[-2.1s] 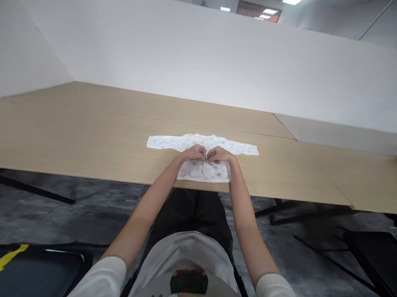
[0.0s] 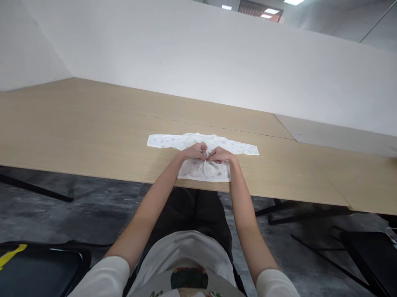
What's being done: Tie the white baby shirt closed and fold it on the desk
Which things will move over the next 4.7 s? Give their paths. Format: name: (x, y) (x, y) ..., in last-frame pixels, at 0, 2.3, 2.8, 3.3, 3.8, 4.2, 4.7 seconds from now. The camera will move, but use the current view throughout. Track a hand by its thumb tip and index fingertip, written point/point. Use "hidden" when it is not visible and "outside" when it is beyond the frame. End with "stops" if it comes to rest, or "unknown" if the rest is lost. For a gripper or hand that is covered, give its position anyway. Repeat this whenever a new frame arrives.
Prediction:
left hand: (206, 160)/(205, 151) (203, 141)/(205, 141) (205, 142)/(208, 140) (205, 141)/(207, 140) (206, 140)/(207, 138) (204, 142)/(206, 137) (203, 141)/(206, 137)
right hand: (207, 162)/(213, 162) (205, 136)/(208, 140) (211, 142)/(208, 141) (211, 140)/(209, 138) (209, 142)/(207, 138) stops

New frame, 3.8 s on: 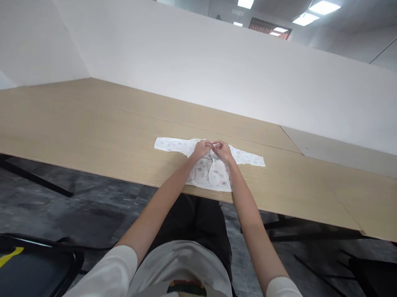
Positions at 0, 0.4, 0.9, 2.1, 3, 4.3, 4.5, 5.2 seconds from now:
left hand: (213, 147)/(213, 145) (210, 148)/(213, 143) (209, 148)/(212, 144) (208, 148)/(212, 144) (211, 158)/(213, 157) (212, 153)/(212, 149) (210, 155)/(211, 149) (209, 156)/(211, 154)
right hand: (215, 149)/(213, 145) (213, 150)/(213, 145) (214, 151)/(213, 146) (214, 149)/(215, 148) (217, 157)/(219, 160) (214, 156)/(212, 157) stops

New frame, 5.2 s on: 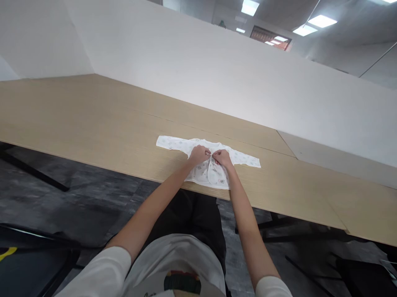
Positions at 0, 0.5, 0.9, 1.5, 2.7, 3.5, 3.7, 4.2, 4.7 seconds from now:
left hand: (208, 156)/(210, 154) (205, 155)/(207, 157) (209, 161)/(213, 165) (209, 166)/(211, 166) (210, 165)/(209, 164) (211, 164)/(209, 162) (213, 164)/(210, 161) (213, 165)/(212, 164) (210, 166)/(213, 166)
right hand: (214, 157)/(213, 158) (211, 157)/(215, 161) (212, 167)/(217, 168) (213, 167)/(219, 168) (213, 165)/(215, 168) (212, 167)/(213, 167) (212, 167)/(213, 167) (212, 167)/(212, 167) (213, 168)/(216, 169)

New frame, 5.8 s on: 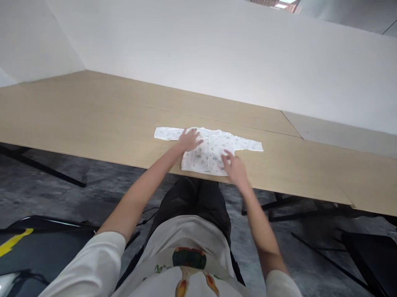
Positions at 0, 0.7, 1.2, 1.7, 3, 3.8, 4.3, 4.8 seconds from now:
white patterned baby shirt: (209, 151) (211, 125) (210, 145) stops
left hand: (204, 143)/(202, 134) (169, 98)/(166, 98) (159, 135)/(161, 135) (148, 133)/(148, 128) (159, 140)/(157, 132) (188, 137)/(188, 135) (220, 155)/(225, 152) (209, 159)/(210, 154)
right hand: (218, 160)/(218, 155) (261, 118)/(264, 118) (264, 153)/(264, 154) (271, 165)/(274, 161) (201, 146)/(200, 140) (157, 235)/(155, 233) (160, 229)/(158, 231) unknown

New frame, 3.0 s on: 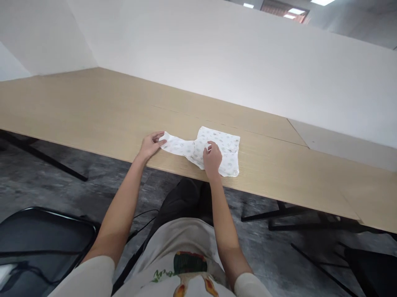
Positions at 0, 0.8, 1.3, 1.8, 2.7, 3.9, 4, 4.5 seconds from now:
left hand: (167, 141)/(165, 133) (196, 140)/(196, 138) (226, 161)/(232, 157) (216, 163)/(216, 159) (187, 164)/(195, 160) (204, 132)/(206, 132) (202, 133)/(204, 133) (198, 136)/(198, 133)
right hand: (208, 150)/(207, 144) (158, 238)/(156, 236) (161, 232)/(159, 234) unknown

